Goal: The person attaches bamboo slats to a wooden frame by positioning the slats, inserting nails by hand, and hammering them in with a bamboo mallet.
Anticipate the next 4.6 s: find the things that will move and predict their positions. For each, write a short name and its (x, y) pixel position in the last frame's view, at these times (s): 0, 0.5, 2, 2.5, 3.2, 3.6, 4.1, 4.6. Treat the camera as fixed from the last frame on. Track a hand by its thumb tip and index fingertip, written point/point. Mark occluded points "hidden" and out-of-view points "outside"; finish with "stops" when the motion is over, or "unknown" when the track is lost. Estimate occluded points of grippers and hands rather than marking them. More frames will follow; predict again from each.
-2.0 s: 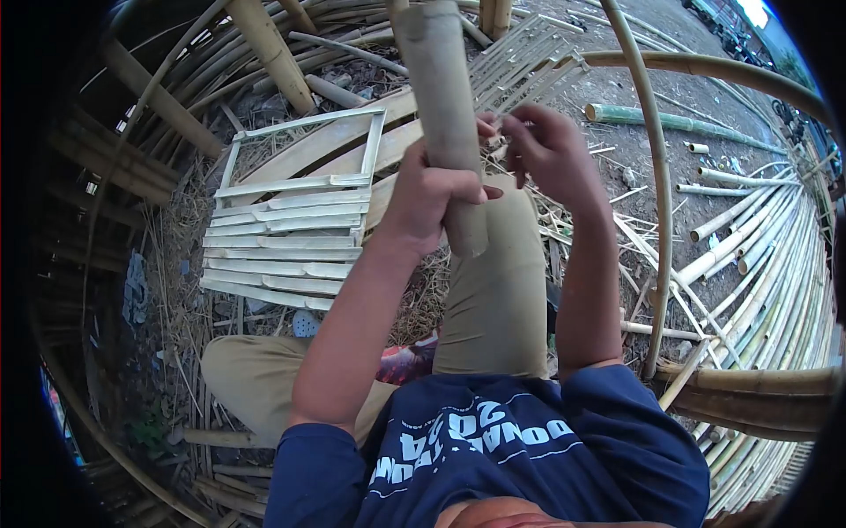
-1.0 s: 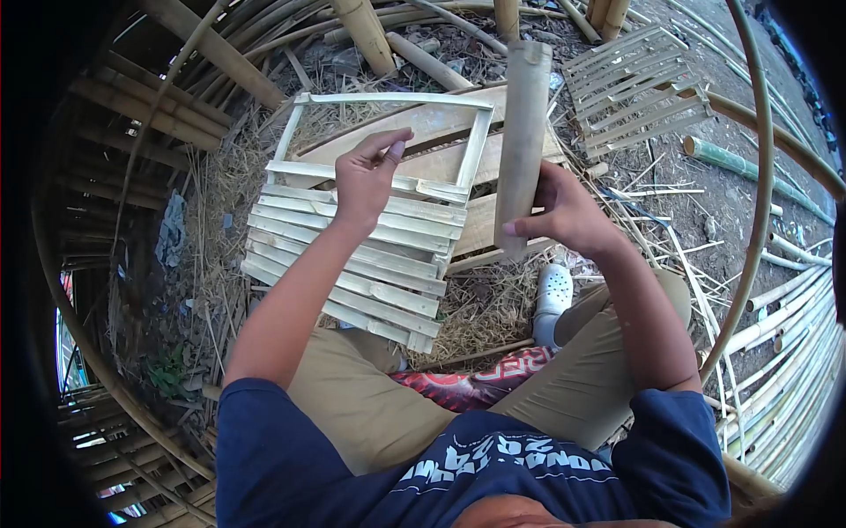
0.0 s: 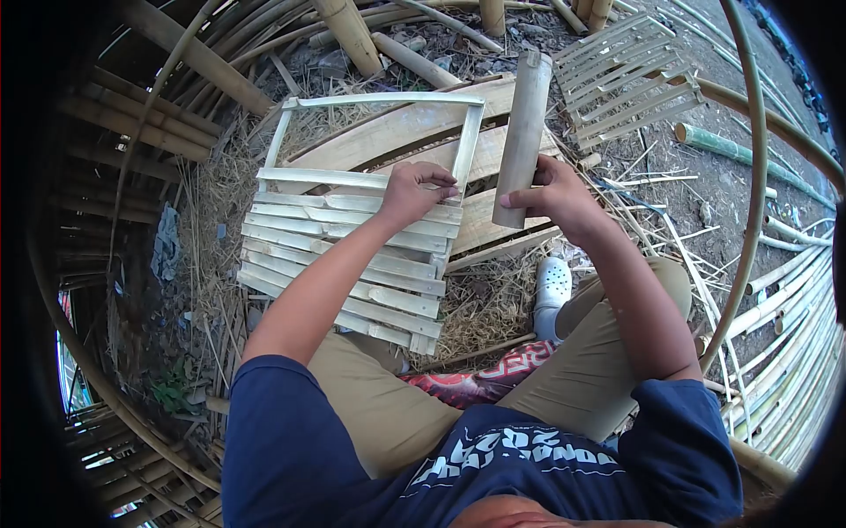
bamboo mallet: (524, 139) (535, 140) (464, 144) (462, 147) stops
left hand: (455, 195)/(452, 184) (442, 173)/(438, 154) (430, 163)/(426, 156) (442, 189)/(443, 181) (451, 199)/(454, 186) stops
right hand: (502, 199)/(511, 166) (515, 202)/(523, 166) (454, 197)/(471, 180) (453, 198)/(469, 176) (465, 203)/(478, 183) (466, 205)/(483, 185) (463, 208)/(473, 186) (459, 203)/(476, 182)

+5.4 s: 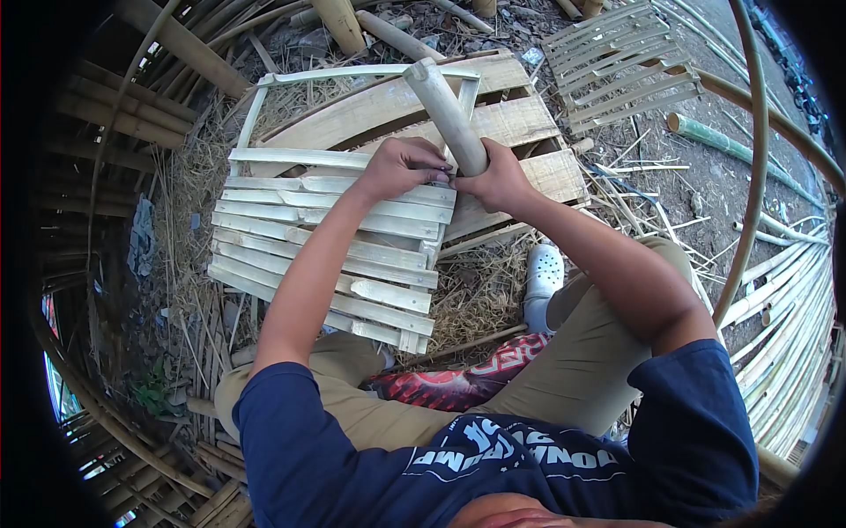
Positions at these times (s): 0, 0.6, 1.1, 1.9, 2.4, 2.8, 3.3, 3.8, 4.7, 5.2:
bamboo mallet: (452, 124) (453, 125) (453, 124) (457, 121) (484, 126) (497, 175) (496, 177) (498, 179) (491, 180) (492, 177)
right hand: (451, 184)/(467, 157) (451, 183)/(467, 155) (451, 184)/(467, 156) (451, 178)/(470, 155) (490, 177)/(501, 167) (528, 222)/(537, 200) stops

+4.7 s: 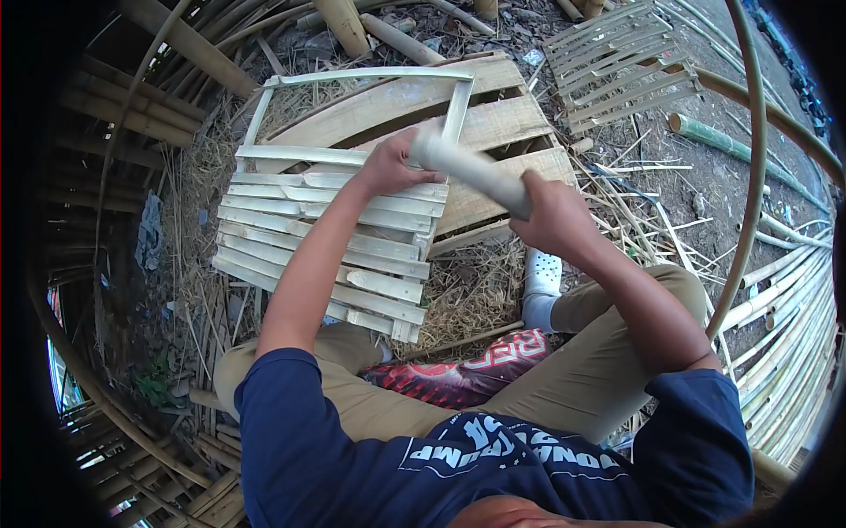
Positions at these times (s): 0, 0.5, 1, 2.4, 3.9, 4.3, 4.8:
bamboo mallet: (478, 174) (480, 172) (481, 185) (480, 183) (474, 180) (468, 194) (475, 193)
left hand: (441, 180)/(438, 166) (439, 183)/(437, 168) (437, 178)/(441, 162) (367, 129)/(353, 106) stops
right hand: (511, 217)/(524, 190) (515, 220)/(528, 195) (517, 221)/(530, 202) (513, 224)/(527, 203) (500, 228)/(520, 210) (499, 239)/(515, 221) (493, 242)/(512, 228)

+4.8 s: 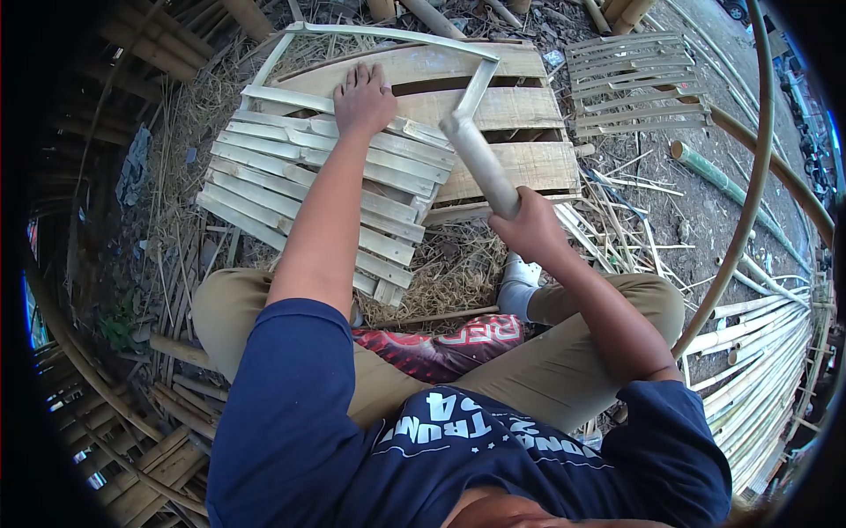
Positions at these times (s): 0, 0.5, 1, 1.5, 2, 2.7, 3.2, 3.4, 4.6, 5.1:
bamboo mallet: (484, 168) (479, 173) (485, 165) (485, 158) (490, 153) (494, 149) (534, 140) (493, 163) (472, 183) (471, 178)
right hand: (493, 218)/(513, 208) (485, 220)/(506, 210) (497, 203)/(521, 195) (497, 206)/(520, 197) (506, 202)/(527, 190) (498, 195)/(523, 188) (496, 195)/(523, 189) (485, 204)/(511, 198) (469, 220)/(495, 217) (475, 221)/(502, 215)

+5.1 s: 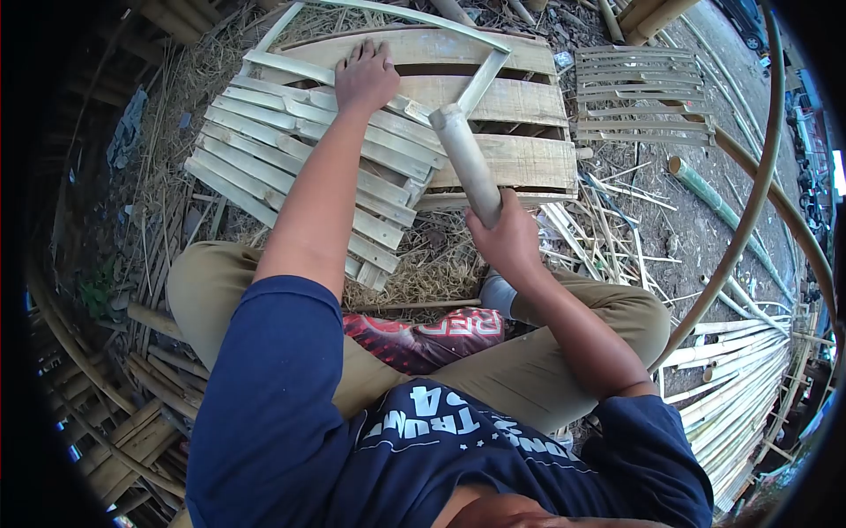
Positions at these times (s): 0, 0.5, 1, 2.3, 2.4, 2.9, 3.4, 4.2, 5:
bamboo mallet: (469, 166) (470, 163) (473, 164) (475, 169) (475, 163) (460, 167) (484, 143) (578, 141) (471, 167)
right hand: (469, 211)/(497, 207) (482, 206)/(507, 203) (475, 205)/(502, 203) (479, 213)/(508, 203) (475, 212)/(505, 199) (470, 211)/(496, 205) (494, 193)/(518, 181) (515, 187)/(533, 180) (477, 225)/(498, 212)

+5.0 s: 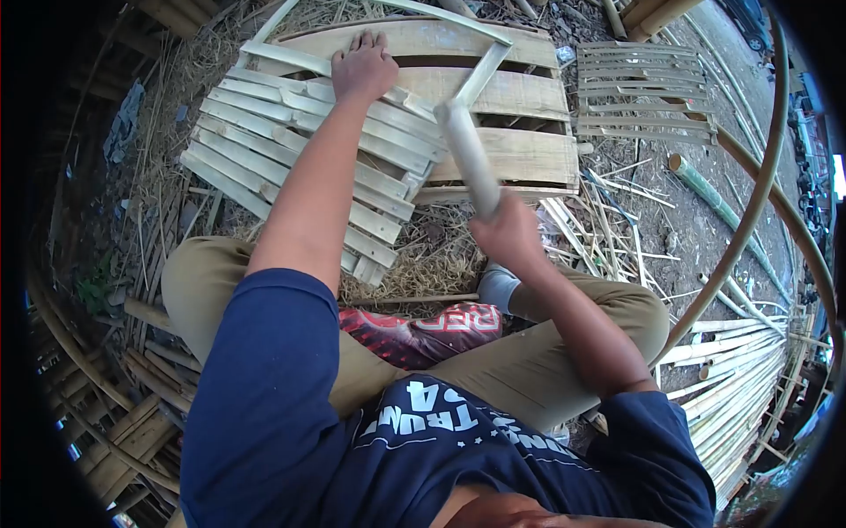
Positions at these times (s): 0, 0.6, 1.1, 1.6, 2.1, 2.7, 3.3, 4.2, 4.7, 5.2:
bamboo mallet: (471, 161) (504, 136) (474, 157) (488, 148) (500, 146) (480, 161) (478, 162) (473, 161) (478, 159) (475, 152)
right hand: (476, 220)/(498, 207) (486, 196)/(505, 197) (475, 215)/(495, 200) (481, 198)/(504, 192) (487, 198)/(509, 194) (475, 209)/(497, 206) (474, 208)/(499, 200) (476, 209)/(501, 197) (488, 204)/(514, 191) (492, 204)/(513, 190)

